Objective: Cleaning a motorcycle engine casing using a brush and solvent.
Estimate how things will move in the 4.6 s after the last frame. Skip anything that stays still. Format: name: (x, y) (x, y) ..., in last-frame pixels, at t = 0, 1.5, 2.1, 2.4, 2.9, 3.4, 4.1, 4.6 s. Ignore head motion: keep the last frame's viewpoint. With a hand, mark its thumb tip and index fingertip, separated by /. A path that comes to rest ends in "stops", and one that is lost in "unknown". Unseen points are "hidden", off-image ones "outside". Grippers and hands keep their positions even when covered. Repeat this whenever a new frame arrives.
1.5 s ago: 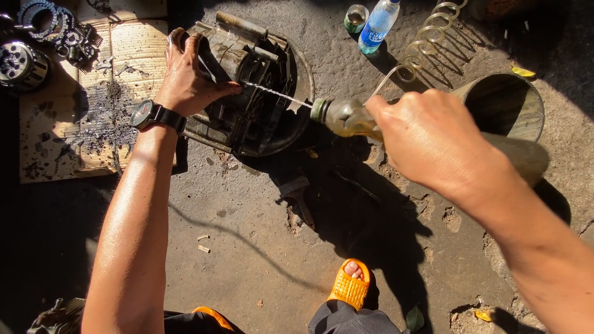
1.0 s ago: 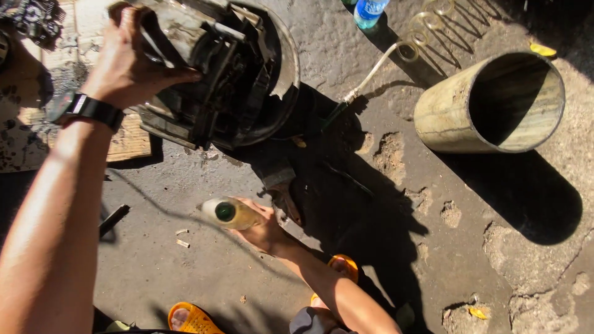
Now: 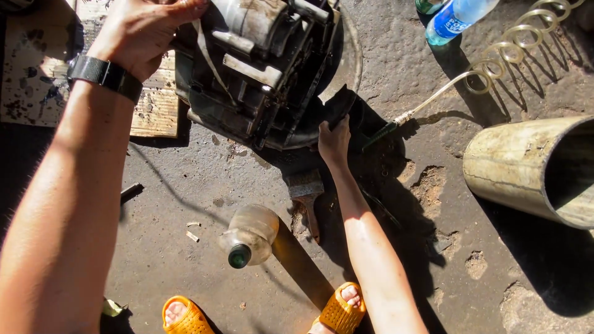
metal motorcycle engine casing: (255, 65) (244, 58) (280, 75) (274, 71) (263, 57) (265, 51) (260, 49) (265, 58)
dark toothbrush-style scrub brush: hidden (371, 163) (386, 134) (372, 129) (362, 55) (333, 55) (331, 48) (343, 40)
left hand: (200, 2)/outside outside (300, 15)/(255, 3) (303, 19)/outside (263, 10)/outside (272, 20)/outside (276, 21)/outside (275, 25)/outside
right hand: (323, 122)/(345, 112) (372, 176)/(369, 174) (385, 150)/(387, 139) (377, 150)/(381, 134) (356, 84)/(363, 63) (345, 76)/(343, 58) (348, 75)/(338, 64) (356, 66)/(348, 44)

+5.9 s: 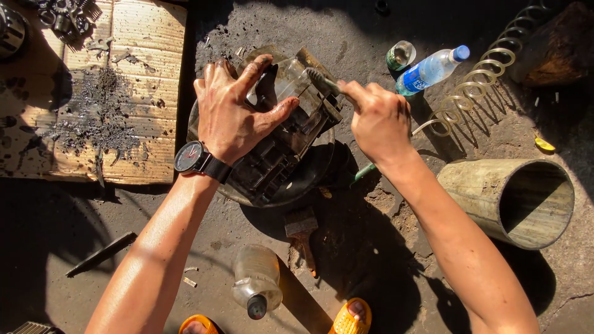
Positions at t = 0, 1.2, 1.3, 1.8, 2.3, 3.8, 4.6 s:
dark toothbrush-style scrub brush: (330, 85) (324, 100) (327, 103) (325, 90) (343, 93) (319, 91) (320, 79)
left hand: (296, 103)/(268, 51) (292, 109)/(263, 56) (292, 110)/(263, 57) (294, 107)/(264, 55) (293, 110)/(262, 57) (296, 113)/(268, 64) (297, 111)/(270, 64)
right hand: (366, 100)/(346, 87) (349, 142)/(339, 120) (350, 137)/(339, 117) (357, 122)/(340, 100) (375, 131)/(372, 112) (346, 117)/(331, 103) (364, 118)/(341, 104)

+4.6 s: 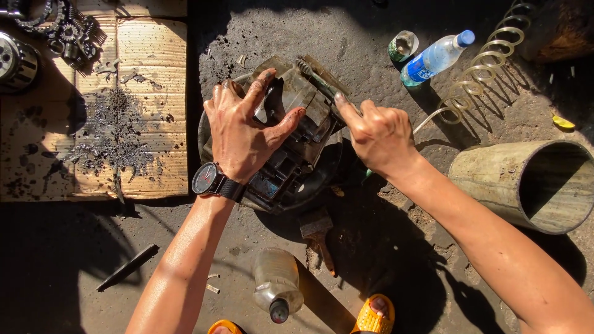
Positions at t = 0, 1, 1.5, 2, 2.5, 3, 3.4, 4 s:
metal motorcycle engine casing: (286, 132) (283, 133) (286, 132) (291, 138) (287, 130) (282, 120) (279, 130) (278, 138)
dark toothbrush-style scrub brush: (320, 82) (316, 84) (332, 91) (375, 178) (382, 49) (375, 33) (369, 95) (397, 109)
small green cut-off can: (403, 46) (403, 46) (403, 46) (403, 46) (403, 46) (387, 45) (376, 101) (379, 98)
left hand: (301, 117)/(270, 73) (306, 124)/(276, 76) (307, 125)/(277, 74) (297, 120)/(269, 75) (286, 124)/(260, 76) (281, 124)/(258, 72) (277, 129)/(253, 82) (280, 135)/(255, 88)
right hand: (368, 117)/(343, 105) (347, 124)/(338, 107) (348, 128)/(343, 110) (387, 182)/(387, 179) (376, 75)/(376, 84) (381, 59)/(378, 65) (379, 117)/(382, 109) (410, 112)/(409, 109)

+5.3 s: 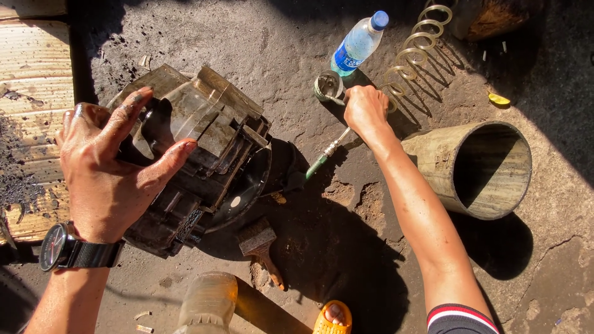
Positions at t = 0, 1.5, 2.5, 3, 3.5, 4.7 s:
metal motorcycle engine casing: (190, 158) (180, 170) (178, 169) (186, 169) (199, 169) (203, 168)
dark toothbrush-style scrub brush: (336, 98) (251, 122) (237, 104) (253, 130) (208, 95) (237, 135)
left hand: (192, 149)/(147, 93) (201, 149)/(127, 85) (206, 154)/(132, 90) (209, 156)/(136, 86) (212, 156)/(151, 92) (216, 156)/(151, 90)
right hand: (360, 97)/(349, 98) (288, 150)/(267, 129) (277, 141)/(258, 121) (279, 158)/(268, 143) (256, 127)/(239, 114) (281, 176)/(270, 163)

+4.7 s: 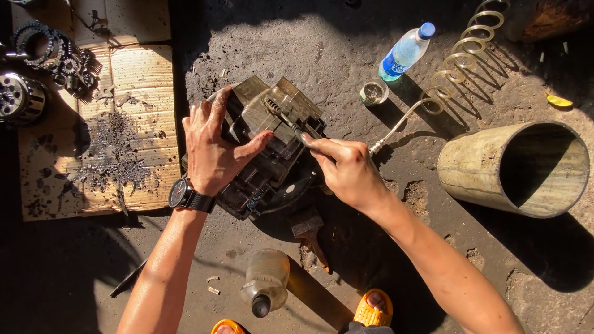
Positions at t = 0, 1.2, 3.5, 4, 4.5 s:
metal motorcycle engine casing: (260, 147) (255, 140) (259, 138) (224, 145) (205, 147)
dark toothbrush-style scrub brush: (288, 121) (327, 201) (290, 161) (280, 138) (231, 121)
left hand: (270, 138)/(229, 85) (225, 114)/(206, 78) unknown
right hand: (321, 157)/(313, 144) (334, 223)/(332, 214) (287, 172)/(293, 174) (267, 165)/(268, 168) (243, 152)/(242, 148)

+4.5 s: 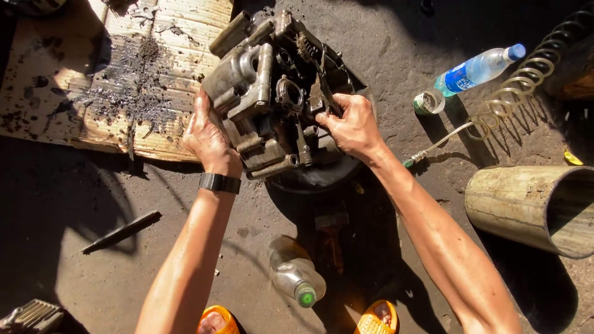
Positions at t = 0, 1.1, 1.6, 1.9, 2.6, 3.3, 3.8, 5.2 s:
metal motorcycle engine casing: (278, 97) (286, 100) (300, 107) (290, 101) (291, 105) (295, 108) (297, 113) (297, 104)
dark toothbrush-style scrub brush: (320, 76) (301, 88) (405, 99) (454, 120) (432, 100) (370, 177) (339, 165) (364, 161)
left hand: (201, 89)/(208, 91) (211, 119)/(215, 117) (220, 124)/(226, 123) (212, 120)/(190, 108) (245, 158)/(216, 110) (263, 140)/(232, 110) (266, 142)/(231, 100) (270, 147)/(239, 103)
right hand: (322, 113)/(320, 109) (315, 115)/(318, 113) (405, 128)/(407, 130) (458, 149)/(461, 136) (445, 108)/(440, 101) (389, 186)/(389, 177) (364, 179)/(358, 179) (386, 165)/(377, 166)

